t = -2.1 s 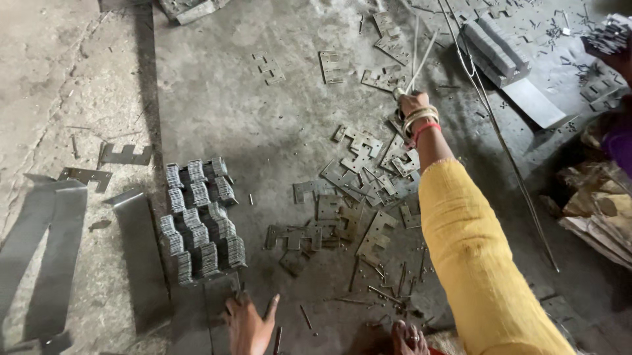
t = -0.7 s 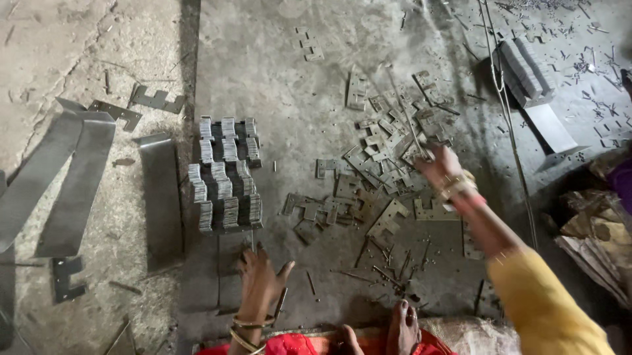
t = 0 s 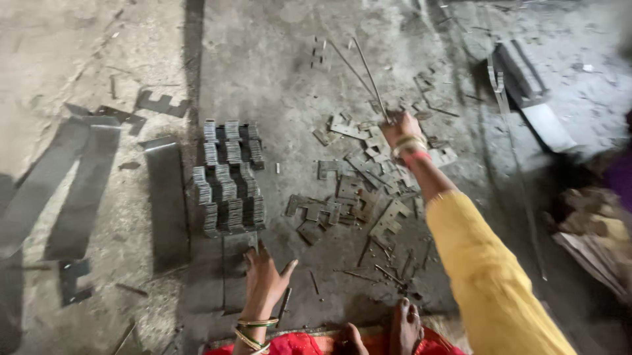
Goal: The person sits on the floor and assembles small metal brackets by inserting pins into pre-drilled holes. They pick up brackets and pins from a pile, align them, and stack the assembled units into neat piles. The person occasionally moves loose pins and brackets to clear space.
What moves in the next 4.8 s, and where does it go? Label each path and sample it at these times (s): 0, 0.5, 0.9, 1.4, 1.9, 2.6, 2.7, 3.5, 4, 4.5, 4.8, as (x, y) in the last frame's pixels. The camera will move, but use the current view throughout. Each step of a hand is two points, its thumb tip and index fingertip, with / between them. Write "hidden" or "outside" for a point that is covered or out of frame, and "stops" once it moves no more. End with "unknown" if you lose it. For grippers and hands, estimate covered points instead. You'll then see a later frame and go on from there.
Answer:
long U-shaped wire tool: (363, 81) (491, 143) (469, 83) (460, 192) (474, 236) (401, 231) (387, 242) (401, 352) (519, 278) (553, 268) (531, 219)
heap of loose E-shaped metal plates: (370, 158) (389, 157) (380, 152) (376, 164) (363, 195) (358, 202) (366, 207) (394, 223) stops
left hand: (296, 261)/(258, 241) (312, 255)/(286, 231) (310, 250)/(289, 231) (312, 247)/(294, 225) (310, 256)/(293, 231) (302, 254)/(286, 239) (299, 252)/(286, 239) (265, 251)/(268, 243) (278, 255)/(283, 249) (288, 249)/(292, 244) (300, 252)/(302, 250)
right hand: (384, 124)/(388, 111) (490, 188)/(495, 169) (463, 133)/(470, 121) (461, 232)/(464, 216) (492, 240)/(507, 224) (408, 229)/(422, 221) (396, 231)/(403, 209) (466, 299)/(461, 269) (493, 264)/(506, 244) (522, 264)/(533, 240) (503, 239)/(521, 225)

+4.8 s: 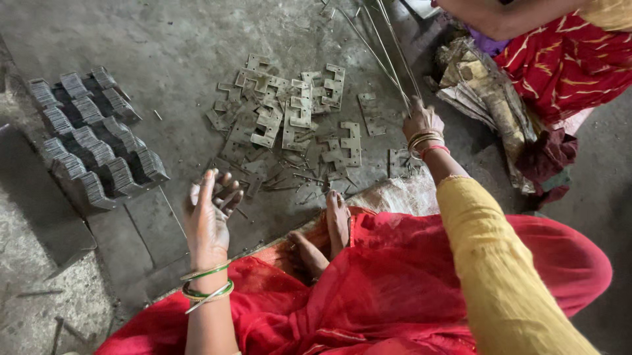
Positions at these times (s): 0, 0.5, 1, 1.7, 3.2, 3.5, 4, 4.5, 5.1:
long U-shaped wire tool: (385, 57) (411, 91) stops
small stack of E-shaped metal plates: hidden hidden hidden (277, 170) (262, 170) (267, 177) (273, 180) (275, 181) (268, 180)
left hand: (209, 175)/(214, 176) (260, 173)/(264, 173) (252, 171)/(271, 164) (261, 163)/(268, 158) (238, 161)/(263, 150) (235, 166)/(266, 156) (236, 168)/(274, 155) (232, 173)/(276, 159) (227, 172)/(266, 158)
right hand: (404, 115)/(415, 98) (368, 126)/(375, 119) (337, 142)/(332, 131) (332, 158)/(338, 136) (367, 135)/(370, 131) (342, 158)/(345, 133) (377, 169)/(385, 155) (368, 181)/(380, 154) (368, 173)/(374, 165)

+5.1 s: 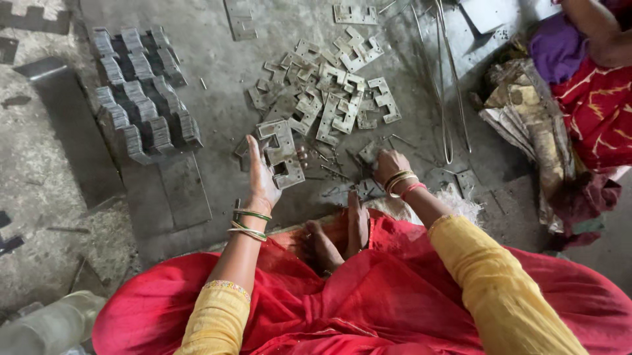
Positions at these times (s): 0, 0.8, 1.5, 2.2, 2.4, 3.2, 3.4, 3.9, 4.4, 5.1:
small stack of E-shaped metal plates: (281, 154) (278, 160) (275, 147) (284, 135) (285, 135) (298, 153) (301, 155) (294, 153) (264, 172) (264, 172)
left hand: (245, 137)/(283, 133) (249, 142)/(290, 139) (239, 136)/(272, 128) (245, 132)/(280, 130) (246, 131)/(281, 129) (301, 173)/(293, 167) (302, 172)/(294, 161) (301, 178)/(298, 161) (334, 148)/(326, 135) (339, 154)/(339, 145)
right hand: (375, 170)/(381, 164) (352, 156)/(349, 146) (380, 139)/(376, 133) (376, 103)/(382, 72) (365, 110)/(372, 76) (449, 45)/(413, 46) (472, 44)/(430, 42) (501, 54)/(449, 51) (440, 68)/(382, 67) (382, 92)/(333, 90)

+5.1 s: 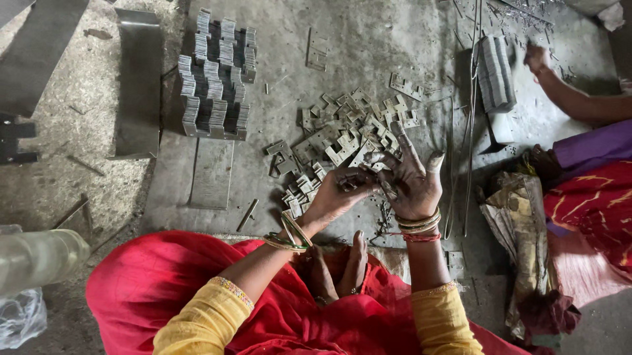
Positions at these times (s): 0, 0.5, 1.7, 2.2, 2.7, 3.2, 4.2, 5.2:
small stack of E-shaped metal plates: hidden hidden hidden hidden hidden hidden (326, 163) (329, 177)
left hand: (377, 191)/(379, 183) (374, 187)/(367, 177) (359, 163)/(358, 161) (347, 157)/(341, 152) (334, 154)/(331, 157) (334, 154)/(333, 157) (321, 141)/(330, 146) (326, 152)/(335, 151)
right hand: (449, 153)/(395, 128) (449, 159)/(401, 134) (369, 175)/(365, 164) (423, 192)/(422, 191) (417, 153)/(429, 152) (418, 147)/(424, 142) (377, 139)/(392, 135) (388, 182)/(409, 178)

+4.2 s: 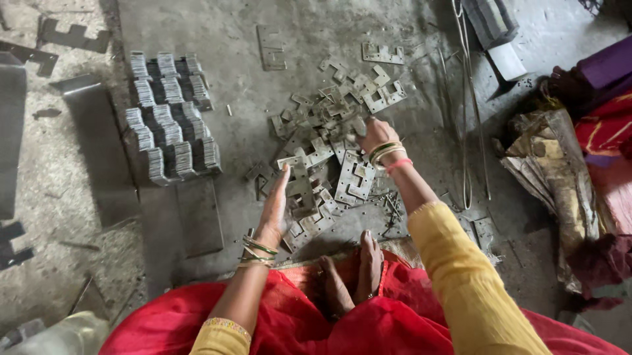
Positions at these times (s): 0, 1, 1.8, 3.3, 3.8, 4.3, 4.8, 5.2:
small stack of E-shaped metal plates: (299, 185) (308, 198) (305, 196) (301, 188) (302, 188) (300, 184) (301, 191) (303, 195)
left hand: (286, 167)/(301, 166) (296, 175)/(308, 169) (299, 175)/(312, 173) (280, 166)/(309, 166) (279, 167)/(307, 166) (279, 164)/(306, 164) (275, 168)/(309, 171) (282, 169)/(313, 172)
right hand: (353, 139)/(368, 130) (380, 177)/(399, 166) (380, 169)/(395, 167) (381, 178)/(387, 169) (432, 191)/(420, 187) (420, 214)/(429, 195) (411, 199)/(440, 193) (411, 196)/(445, 185)

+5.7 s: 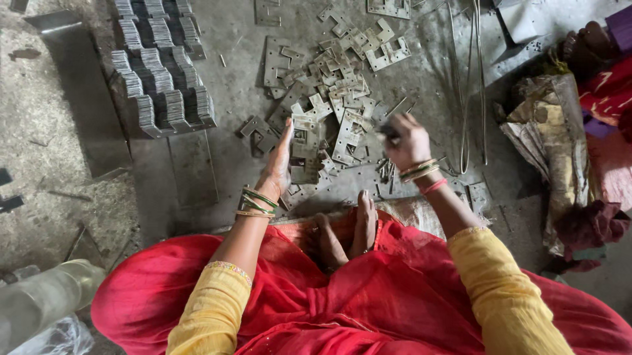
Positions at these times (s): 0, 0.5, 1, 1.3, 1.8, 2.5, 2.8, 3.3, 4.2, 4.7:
small stack of E-shaped metal plates: (304, 151) (298, 152) (283, 148) (283, 148) (297, 151) (294, 148) (289, 151) (292, 146) (289, 143) (287, 144)
bunch of loose metal pins: (387, 173) (386, 160) (424, 156) (425, 145) stops
left hand: (288, 123)/(302, 121) (279, 123)/(301, 123) (260, 122)/(282, 119) (256, 121)/(289, 122) (279, 127)/(284, 126) (277, 127)/(300, 129) (272, 130)/(296, 133) (272, 119)/(283, 120) (267, 112)/(292, 119) (267, 113)/(289, 118)
right hand: (382, 135)/(387, 130) (358, 193)/(349, 171) (406, 145)/(412, 136) (358, 137)/(377, 129) (350, 152)/(349, 136) (365, 139)/(367, 127) (345, 112)/(353, 97) (361, 129)/(369, 123) (416, 134)/(424, 123) (372, 147)/(370, 137)

